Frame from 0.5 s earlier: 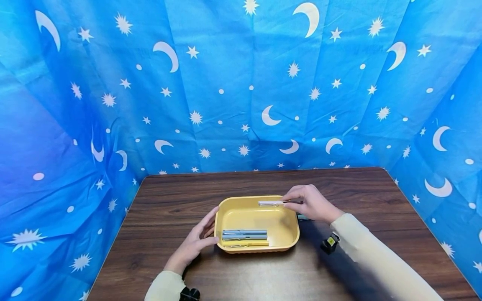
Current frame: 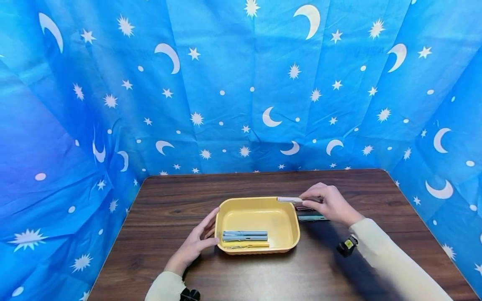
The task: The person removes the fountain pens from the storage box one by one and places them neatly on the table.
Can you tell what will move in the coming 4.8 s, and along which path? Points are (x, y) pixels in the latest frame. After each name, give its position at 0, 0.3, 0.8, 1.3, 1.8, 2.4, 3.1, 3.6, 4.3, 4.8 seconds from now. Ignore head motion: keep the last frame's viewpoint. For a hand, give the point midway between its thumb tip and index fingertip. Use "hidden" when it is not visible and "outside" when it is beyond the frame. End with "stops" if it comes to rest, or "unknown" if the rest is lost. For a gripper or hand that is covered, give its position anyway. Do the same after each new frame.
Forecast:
pale pink fountain pen: (297, 200) (310, 201) (320, 207) (324, 217) (323, 224) (320, 228) stops
right hand: (289, 200) (300, 201) (311, 206) (316, 216) (315, 222) (312, 224) stops

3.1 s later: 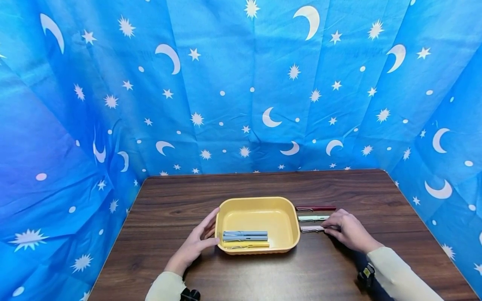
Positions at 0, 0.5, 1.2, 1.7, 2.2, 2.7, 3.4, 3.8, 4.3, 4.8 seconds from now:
right hand: (311, 226) (311, 227) (310, 226) (310, 226) (311, 225) (312, 213) (307, 195) (294, 193) (274, 190) (256, 192)

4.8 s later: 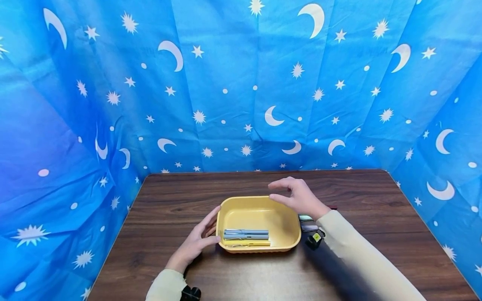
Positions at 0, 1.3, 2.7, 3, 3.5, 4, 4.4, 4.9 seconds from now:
right hand: (258, 191) (229, 210) (237, 229) (237, 229) (238, 228) (241, 225) (243, 225) (245, 224)

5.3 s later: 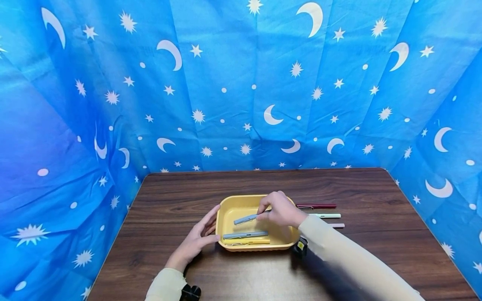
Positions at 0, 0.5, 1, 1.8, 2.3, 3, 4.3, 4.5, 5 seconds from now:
light blue fountain pen: (254, 217) (267, 206) (282, 201) (305, 200) (317, 204) (326, 214) (328, 234) (327, 237) (326, 239)
right hand: (246, 216) (259, 205) (275, 201) (296, 201) (308, 205) (317, 215) (321, 233) (320, 234) (317, 238)

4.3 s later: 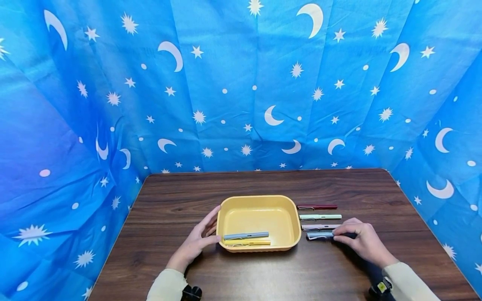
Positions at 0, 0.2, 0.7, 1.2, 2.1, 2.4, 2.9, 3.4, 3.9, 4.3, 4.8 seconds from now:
right hand: (322, 234) (321, 235) (318, 239) (317, 237) (316, 236) (317, 236) (318, 227) (308, 206) (286, 195) (268, 194) (249, 192)

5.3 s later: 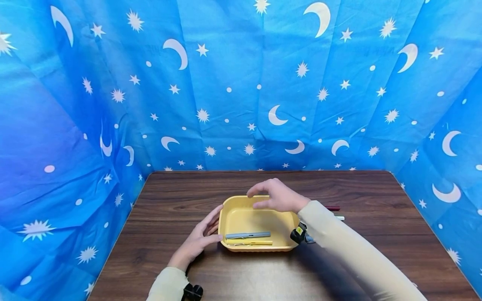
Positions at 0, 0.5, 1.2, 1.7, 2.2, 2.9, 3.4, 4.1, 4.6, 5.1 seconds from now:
light blue fountain pen: (248, 235) (248, 235) (248, 235) (248, 235) (249, 235) (250, 230) (251, 222) (258, 216) (266, 211) (283, 210)
right hand: (240, 200) (234, 216) (239, 229) (242, 231) (244, 232) (245, 228) (246, 221) (252, 213) (261, 209) (278, 208)

